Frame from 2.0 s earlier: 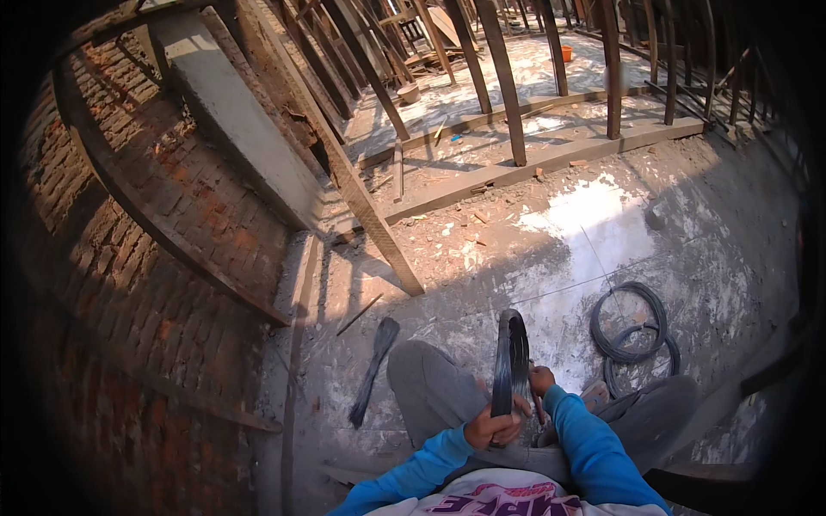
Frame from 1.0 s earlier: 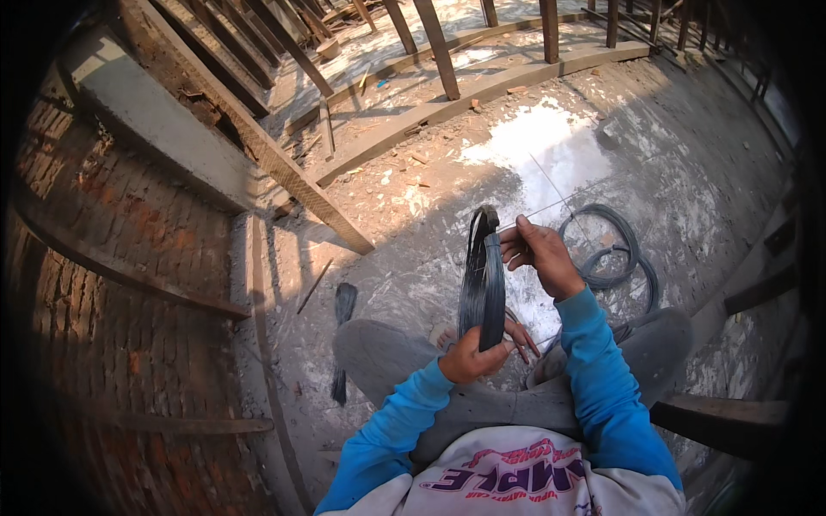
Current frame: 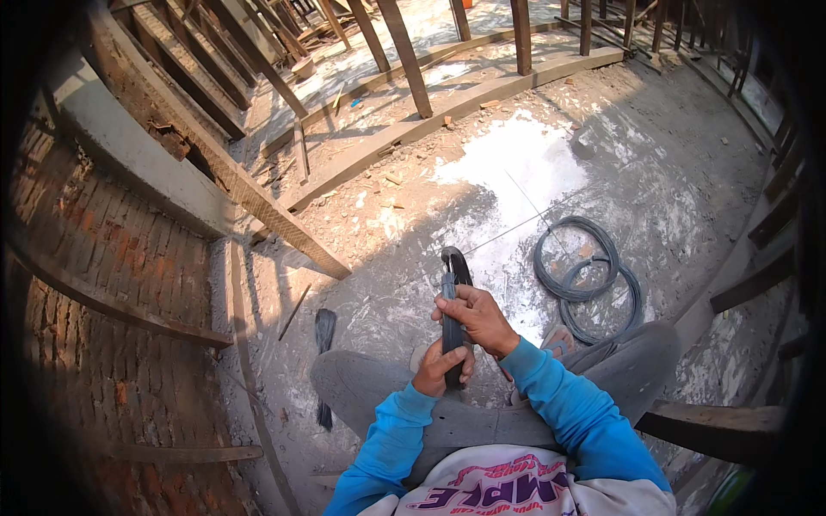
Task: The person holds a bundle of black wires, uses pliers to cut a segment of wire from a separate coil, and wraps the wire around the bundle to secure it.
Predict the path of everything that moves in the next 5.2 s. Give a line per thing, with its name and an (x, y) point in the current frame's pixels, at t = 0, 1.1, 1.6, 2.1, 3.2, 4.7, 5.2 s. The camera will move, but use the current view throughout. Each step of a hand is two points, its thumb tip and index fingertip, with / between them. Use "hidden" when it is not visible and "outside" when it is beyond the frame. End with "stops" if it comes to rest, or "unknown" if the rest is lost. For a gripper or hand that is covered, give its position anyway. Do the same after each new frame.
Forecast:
thick bundle of black wire: (453, 316) (451, 320) (453, 318) (442, 319) (429, 308) stops
red-handled pliers: (497, 350) (497, 350) (497, 350) (497, 350) (502, 309) (480, 308) (466, 307)
left hand: (464, 348)/(469, 355) (445, 329)/(451, 340) (445, 332)/(452, 343) (433, 329)/(443, 340) (430, 329)/(437, 339) stops
right hand: (442, 301)/(439, 305) (462, 293)/(473, 306) (472, 293)/(472, 290) (476, 291)/(471, 296) (517, 327)/(527, 327) (526, 328)/(519, 322) (511, 329)/(503, 321)

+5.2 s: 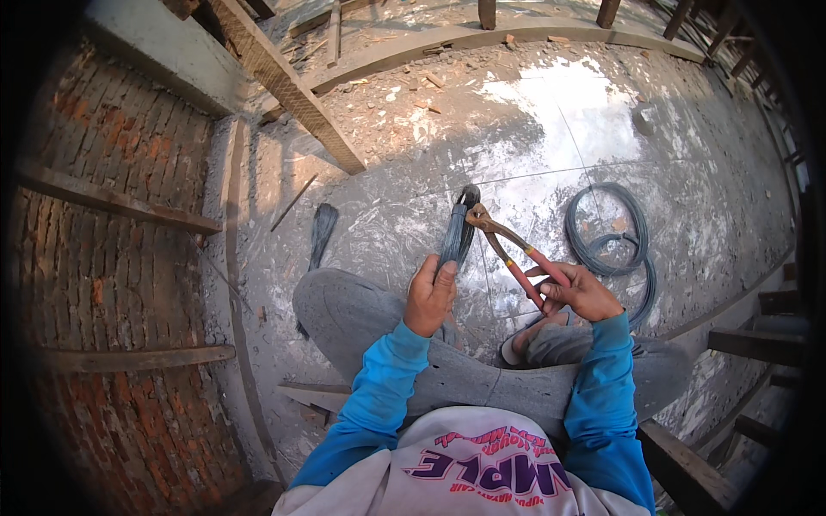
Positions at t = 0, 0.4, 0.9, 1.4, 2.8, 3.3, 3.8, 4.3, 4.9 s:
thick bundle of black wire: (456, 240) (461, 243) (457, 237) (449, 236) (428, 235) (478, 250) (496, 257) (468, 251) (469, 250)
red-handled pliers: (508, 250) (513, 257) (498, 255) (471, 270) (465, 293) (575, 229) (608, 238) (594, 240) (582, 249)
left hand: (451, 263)/(452, 276) (455, 266)/(457, 276) (442, 261)/(447, 274) (433, 259)/(440, 274) (416, 254)/(430, 257) (467, 278)/(467, 289) (483, 278)/(481, 290) (459, 260)/(462, 275) (459, 261)/(462, 276)
right hand: (543, 288)/(533, 275) (548, 292)/(537, 281) (529, 297)/(511, 297) (474, 321)/(468, 309) (473, 330)/(464, 311) (551, 259)/(544, 257) (578, 261)/(574, 262) (566, 260)/(560, 263) (550, 267)/(549, 269)

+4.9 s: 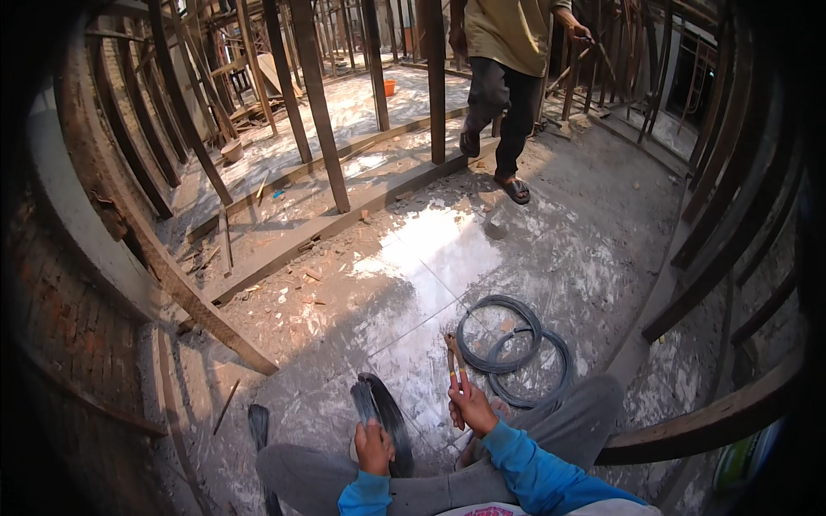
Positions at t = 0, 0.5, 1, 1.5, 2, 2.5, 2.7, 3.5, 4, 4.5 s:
thick bundle of black wire: (376, 409) (373, 408) (371, 413) (374, 412) (370, 410) (376, 401) (382, 397) (400, 408) (417, 444) (419, 439)
red-handled pliers: (456, 369) (451, 376) (444, 384) (441, 382) (440, 375) (426, 412) (400, 440) stops
left hand: (372, 419)/(380, 430) (371, 418)/(378, 429) (369, 421)/(377, 431) (370, 420)/(379, 430) (369, 419)/(379, 429) (377, 415)/(388, 425) (388, 421)/(397, 424) (464, 430)/(456, 421) (471, 439)/(473, 436) (470, 416)/(466, 424)
right hand: (450, 392)/(452, 394) (446, 396)/(449, 398) (442, 404)/(443, 403) (446, 406)/(449, 389) (451, 396)/(455, 381) (444, 422)/(450, 412) (406, 374)/(389, 393) (417, 383)/(437, 394) (433, 369)/(445, 384) (423, 411)/(416, 389)

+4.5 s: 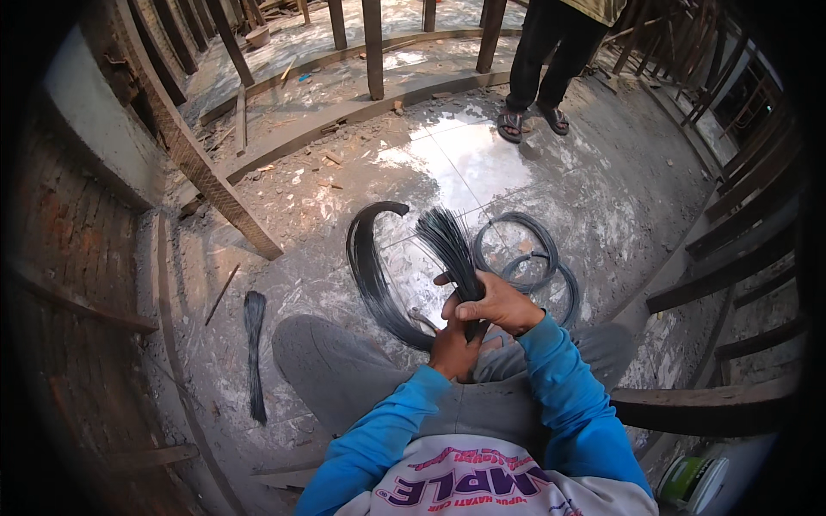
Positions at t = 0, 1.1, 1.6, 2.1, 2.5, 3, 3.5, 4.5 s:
thick bundle of black wire: (432, 343) (456, 358) (453, 334) (476, 338) (461, 361) (468, 340) (493, 323) (334, 121)
left hand: (483, 328)/(476, 336) (499, 344)/(491, 352) (496, 332)/(485, 331) (487, 354)/(476, 344) (493, 351)/(484, 356) (498, 344)/(488, 337) (468, 327)/(471, 316) (360, 131)/(364, 150)
right hand: (454, 309)/(444, 285) (467, 231)/(473, 244) (484, 268)/(493, 283) (532, 245)/(535, 260) (482, 235)/(482, 247) (497, 264)/(502, 274) (526, 245)/(532, 261) (357, 101)/(362, 132)

